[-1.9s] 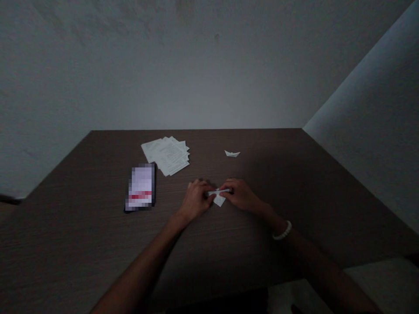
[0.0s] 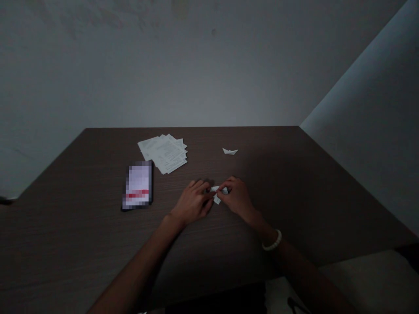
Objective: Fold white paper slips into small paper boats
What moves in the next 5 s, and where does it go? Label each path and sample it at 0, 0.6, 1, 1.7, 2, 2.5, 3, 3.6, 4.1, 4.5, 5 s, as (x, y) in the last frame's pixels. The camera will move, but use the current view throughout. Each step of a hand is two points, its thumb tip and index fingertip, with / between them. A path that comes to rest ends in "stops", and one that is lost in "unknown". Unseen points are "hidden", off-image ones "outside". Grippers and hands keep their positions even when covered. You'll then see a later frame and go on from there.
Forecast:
left hand: (213, 200)/(217, 196) (213, 200)/(216, 196) (212, 200)/(215, 196) (205, 196)/(213, 192) (205, 194)/(212, 190) (205, 194)/(211, 190) (204, 194)/(209, 194) (201, 199)/(208, 198) stops
right hand: (220, 191)/(219, 191) (226, 190)/(225, 191) (229, 189)/(228, 190) (221, 204)/(218, 202) (219, 199)/(217, 199) (219, 199)/(215, 196) (222, 197)/(216, 195) (224, 197)/(216, 197) (224, 198)/(214, 196) (226, 198)/(212, 195) (230, 196)/(224, 198)

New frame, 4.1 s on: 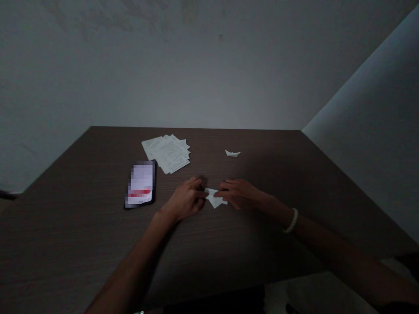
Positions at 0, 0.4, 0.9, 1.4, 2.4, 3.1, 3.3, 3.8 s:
left hand: (202, 199)/(210, 198) (202, 198)/(210, 197) (203, 198)/(209, 197) (213, 201)/(211, 198) (218, 201)/(222, 197) (217, 207)/(215, 212) (216, 208)/(216, 213) (220, 204)/(218, 200)
right hand: (226, 199)/(216, 198) (227, 200)/(213, 196) (232, 198)/(225, 199) (226, 189)/(226, 188) (220, 185)/(223, 185) stops

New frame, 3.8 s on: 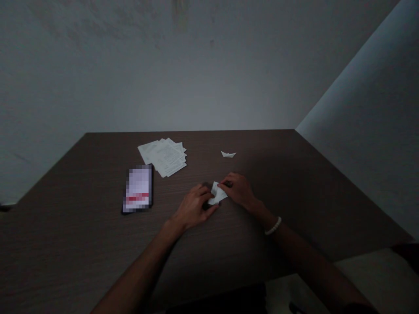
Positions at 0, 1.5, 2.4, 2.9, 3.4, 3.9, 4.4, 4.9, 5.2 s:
left hand: (218, 206)/(216, 202) (208, 197)/(206, 197) (208, 197)/(208, 181) (207, 194)/(209, 195) (201, 195)/(206, 194) (206, 201)/(210, 201) (209, 202)/(209, 198) (209, 202)/(208, 198) (208, 199)/(209, 194)
right hand: (219, 184)/(221, 186) (220, 200)/(222, 193) (222, 188)/(220, 188) (220, 194)/(220, 192) (222, 195)/(222, 194) (223, 197)/(221, 198) (222, 202)/(222, 197) (222, 202)/(217, 189) (221, 201)/(216, 189)

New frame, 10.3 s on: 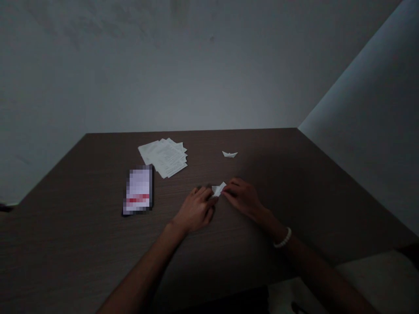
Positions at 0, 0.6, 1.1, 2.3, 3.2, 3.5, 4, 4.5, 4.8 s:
left hand: (213, 207)/(219, 201) (213, 207)/(220, 200) (213, 205)/(217, 202) (212, 203)/(216, 203) (209, 195)/(206, 187) (203, 191)/(202, 187) (207, 193)/(208, 185) (209, 196)/(210, 188) (209, 196)/(210, 190)
right hand: (224, 192)/(224, 192) (221, 194)/(220, 193) (220, 193)/(220, 192) (229, 191)/(224, 190) (224, 213)/(217, 208) (224, 212)/(216, 208) (223, 209)/(217, 208) (223, 199)/(218, 199) (223, 197)/(218, 197)

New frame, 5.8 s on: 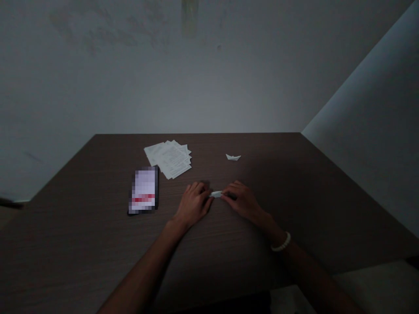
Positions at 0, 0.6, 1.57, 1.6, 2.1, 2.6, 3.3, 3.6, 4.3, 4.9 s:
right hand: (222, 197)/(222, 196) (230, 194)/(224, 197) (220, 205)/(217, 207) (220, 206)/(217, 207) (215, 205)/(218, 205) (219, 203)/(212, 204) (219, 203)/(210, 203) (219, 203)/(211, 203) (221, 205)/(214, 206) (229, 192)/(224, 181)

